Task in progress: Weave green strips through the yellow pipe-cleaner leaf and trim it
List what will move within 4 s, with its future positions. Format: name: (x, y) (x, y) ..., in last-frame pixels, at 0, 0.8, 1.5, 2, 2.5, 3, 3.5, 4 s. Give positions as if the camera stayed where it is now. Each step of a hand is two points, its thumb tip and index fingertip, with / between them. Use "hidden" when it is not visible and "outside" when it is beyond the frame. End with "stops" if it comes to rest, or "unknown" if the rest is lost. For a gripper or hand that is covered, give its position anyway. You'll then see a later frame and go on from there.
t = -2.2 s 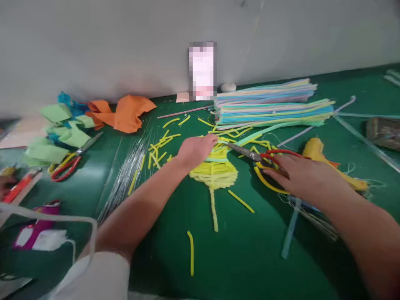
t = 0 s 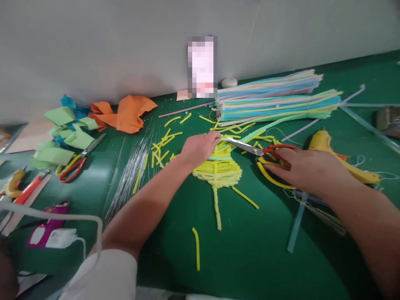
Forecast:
scissors with red and yellow handles: (259, 152) (262, 150) (256, 152) (254, 153) (243, 152) (230, 149) (224, 149) (224, 149)
left hand: (217, 141)/(216, 140) (200, 137)/(209, 132) (203, 138)/(203, 138) (202, 136)/(201, 140) (201, 132)/(197, 137) (201, 131)/(193, 139) (200, 130)/(192, 138) (198, 130)/(192, 138)
right hand: (266, 164)/(278, 159) (268, 162)/(277, 153) (263, 165)/(271, 153) (261, 167)/(270, 157) (252, 162)/(264, 156) (234, 159)/(247, 151) (229, 157)/(242, 152) (231, 157)/(240, 153)

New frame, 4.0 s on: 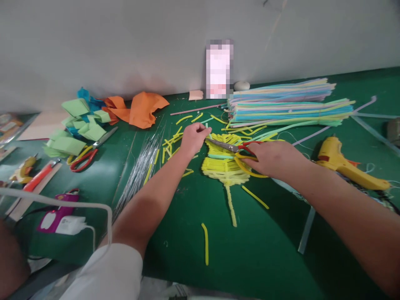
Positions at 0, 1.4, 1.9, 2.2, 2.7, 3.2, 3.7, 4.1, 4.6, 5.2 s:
scissors with red and yellow handles: (235, 149) (286, 149) stops
yellow pipe-cleaner leaf: (225, 163) (226, 164) (233, 155) (245, 148) (230, 146) (237, 149) (241, 151) stops
left hand: (211, 129)/(204, 136) (232, 158)/(226, 158) (212, 118)/(206, 116) (231, 128)/(228, 124) (223, 134)/(233, 125) (226, 144)/(236, 129) (242, 148)/(238, 142) (212, 120)/(212, 122) (231, 132)/(226, 135) (223, 125)/(225, 128)
right hand: (243, 157)/(251, 154) (245, 164)/(249, 164) (250, 153)/(256, 156) (275, 147)/(267, 147) (251, 164)/(246, 151) (254, 148)/(248, 141) (257, 147)/(247, 145) (257, 148)/(248, 145) (258, 147)/(251, 148) (257, 147)/(252, 150)

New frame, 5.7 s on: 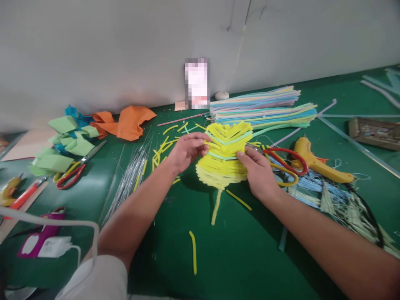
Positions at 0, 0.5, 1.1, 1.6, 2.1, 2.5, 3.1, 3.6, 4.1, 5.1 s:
yellow pipe-cleaner leaf: (224, 157) (224, 156) (223, 156) (222, 163) (228, 171) (230, 166) (200, 149) (207, 180) (209, 181) (210, 180)
left hand: (204, 142)/(208, 141) (204, 140)/(203, 137) (206, 136)/(201, 137) (212, 138)/(207, 138) (226, 161)/(227, 152) (222, 145)/(217, 147) (197, 121)/(192, 131) (226, 172)/(224, 176) (225, 174)/(226, 170) (226, 173)/(221, 174)
right hand: (237, 152)/(232, 149) (237, 153)/(232, 148) (235, 153)/(232, 150) (231, 158)/(226, 149) (232, 155)/(226, 153) (237, 152)/(233, 147) (248, 148)/(239, 154) (233, 161)/(230, 157) (236, 172)/(236, 173) (236, 167)/(236, 170)

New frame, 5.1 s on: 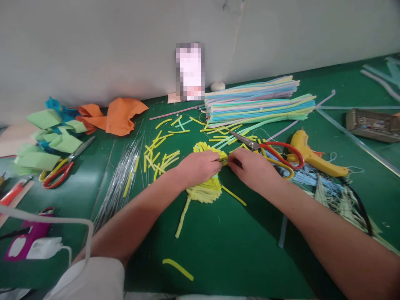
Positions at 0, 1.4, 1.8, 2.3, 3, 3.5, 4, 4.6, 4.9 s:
scissors with red and yellow handles: (256, 146) (256, 146) (256, 146) (256, 146) (256, 146) (256, 146) (256, 146) (255, 147) (275, 155)
left hand: (220, 169)/(216, 170) (217, 173)/(215, 175) (217, 172)/(216, 174) (217, 172)/(214, 176) (212, 181)/(218, 176) (215, 177)/(218, 175) (216, 167)/(221, 162) (217, 160)/(216, 163) (218, 159)/(216, 164)
right hand: (231, 162)/(231, 165) (230, 160)/(229, 162) (231, 166)/(232, 168) (227, 164)/(226, 168) (227, 164)/(225, 165) (226, 165)/(221, 166) (249, 152)/(248, 152) (276, 163)/(270, 146) (298, 177)/(288, 149)

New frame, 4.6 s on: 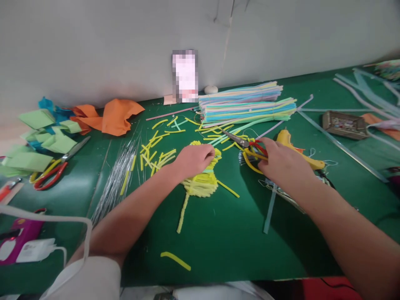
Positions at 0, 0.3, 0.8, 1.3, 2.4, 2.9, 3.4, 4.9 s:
scissors with red and yellow handles: (246, 144) (263, 151) (259, 176) (251, 176) (249, 174) (246, 172) (243, 170) (242, 169)
right hand: (264, 159)/(259, 143) (284, 170)/(274, 145) (269, 190)/(269, 167) (261, 187)/(261, 168) (261, 184)/(264, 165) (256, 181)/(258, 163) (254, 180)/(252, 160) (254, 176)/(251, 167)

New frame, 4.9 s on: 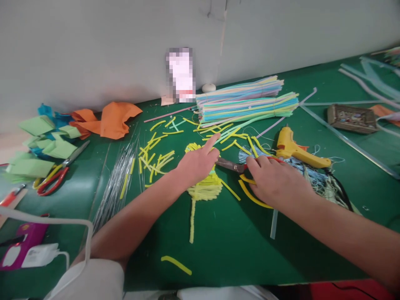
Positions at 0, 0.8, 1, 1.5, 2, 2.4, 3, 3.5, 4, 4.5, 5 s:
scissors with red and yellow handles: (242, 169) (241, 168) (241, 168) (239, 169) (239, 168) (261, 149) (263, 144) stops
left hand: (212, 159)/(210, 159) (212, 160)/(211, 162) (213, 160)/(212, 162) (214, 160)/(213, 161) (214, 160)/(214, 161) (205, 152)/(205, 153) (203, 152)/(205, 147) (203, 149)/(206, 146) (203, 145)/(208, 142) (205, 146)/(211, 143) (207, 146)/(213, 144)
right hand: (255, 176)/(251, 166) (255, 176)/(250, 167) (253, 177)/(249, 164) (253, 174)/(247, 167) (255, 173)/(250, 170) (268, 163)/(273, 154) (223, 164)/(223, 161) (220, 157)/(219, 162) (213, 160)/(214, 164) (216, 157)/(217, 163) (215, 158)/(219, 163)

